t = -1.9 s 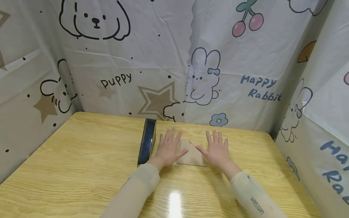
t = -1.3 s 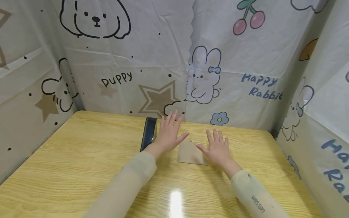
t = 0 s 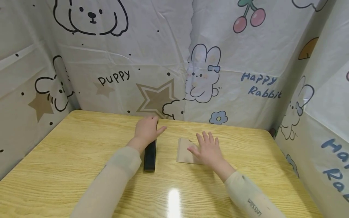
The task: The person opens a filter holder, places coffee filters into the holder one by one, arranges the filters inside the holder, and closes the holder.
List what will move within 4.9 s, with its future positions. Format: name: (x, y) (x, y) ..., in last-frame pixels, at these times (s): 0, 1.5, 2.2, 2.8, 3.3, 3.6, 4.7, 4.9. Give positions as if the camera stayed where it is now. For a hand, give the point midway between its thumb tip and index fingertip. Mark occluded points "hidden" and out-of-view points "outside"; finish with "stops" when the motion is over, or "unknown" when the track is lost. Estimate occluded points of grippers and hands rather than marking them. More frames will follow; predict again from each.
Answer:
black filter holder with translucent hinged lid: (151, 149) (167, 159) (167, 160) (166, 156) (167, 155) (167, 156) (167, 158) (167, 159)
left hand: (159, 126) (163, 137) (163, 141) (166, 140) (163, 154) (163, 154) (160, 155) (159, 156)
right hand: (188, 139) (175, 146) (168, 153) (169, 154) (169, 155) (169, 154) (176, 156) (177, 154)

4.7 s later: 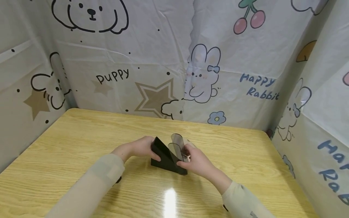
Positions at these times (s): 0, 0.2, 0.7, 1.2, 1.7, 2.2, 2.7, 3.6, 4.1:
left hand: (159, 155) (158, 156) (155, 156) (153, 157) stops
right hand: (175, 156) (176, 153) (176, 152) (180, 143) (185, 142) (189, 143) (193, 145) (200, 148) (202, 151)

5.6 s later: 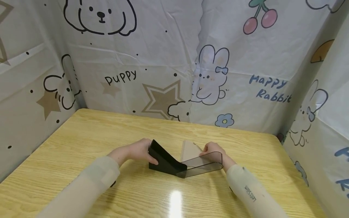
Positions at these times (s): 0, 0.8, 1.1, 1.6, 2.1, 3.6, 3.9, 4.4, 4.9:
brown paper coffee filter: (193, 153) (197, 148) (201, 143) (206, 135) (208, 126) (184, 131) (180, 135) (176, 141) (174, 144)
right hand: (198, 153) (201, 145) (204, 140) (211, 133) (215, 124) (194, 132) (189, 136) (184, 142) (182, 145)

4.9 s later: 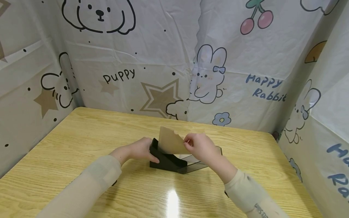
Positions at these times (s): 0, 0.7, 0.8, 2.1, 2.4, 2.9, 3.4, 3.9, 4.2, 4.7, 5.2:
brown paper coffee filter: (172, 142) (170, 145) (170, 145) (168, 149) (168, 151) (168, 151) (168, 153) stops
right hand: (181, 143) (178, 147) (178, 146) (176, 150) (176, 151) (176, 152) (175, 153) (174, 154) (176, 152) (206, 131) (202, 143)

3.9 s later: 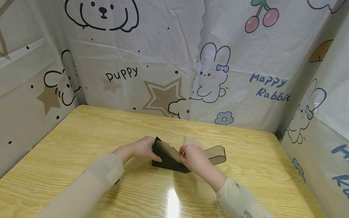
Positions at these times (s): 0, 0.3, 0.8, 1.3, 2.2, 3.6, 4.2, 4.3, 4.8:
brown paper coffee filter: (190, 141) (190, 141) (190, 141) (190, 141) (196, 145) (206, 141) (213, 135) (215, 134) (218, 122)
right hand: (176, 153) (179, 151) (209, 131) (204, 142) (198, 148) (210, 140) (217, 133) (220, 130) (222, 120)

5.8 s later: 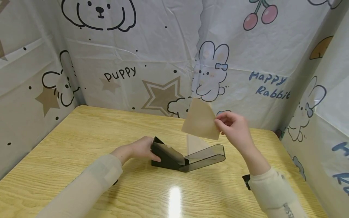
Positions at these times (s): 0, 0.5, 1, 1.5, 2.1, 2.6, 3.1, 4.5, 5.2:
brown paper coffee filter: (201, 121) (190, 126) (181, 132) (177, 134) (173, 137) (171, 140) (170, 143) (168, 147) (168, 149)
right hand: (210, 120) (200, 126) (191, 132) (187, 134) (183, 137) (181, 140) (179, 142) (175, 148) (175, 151)

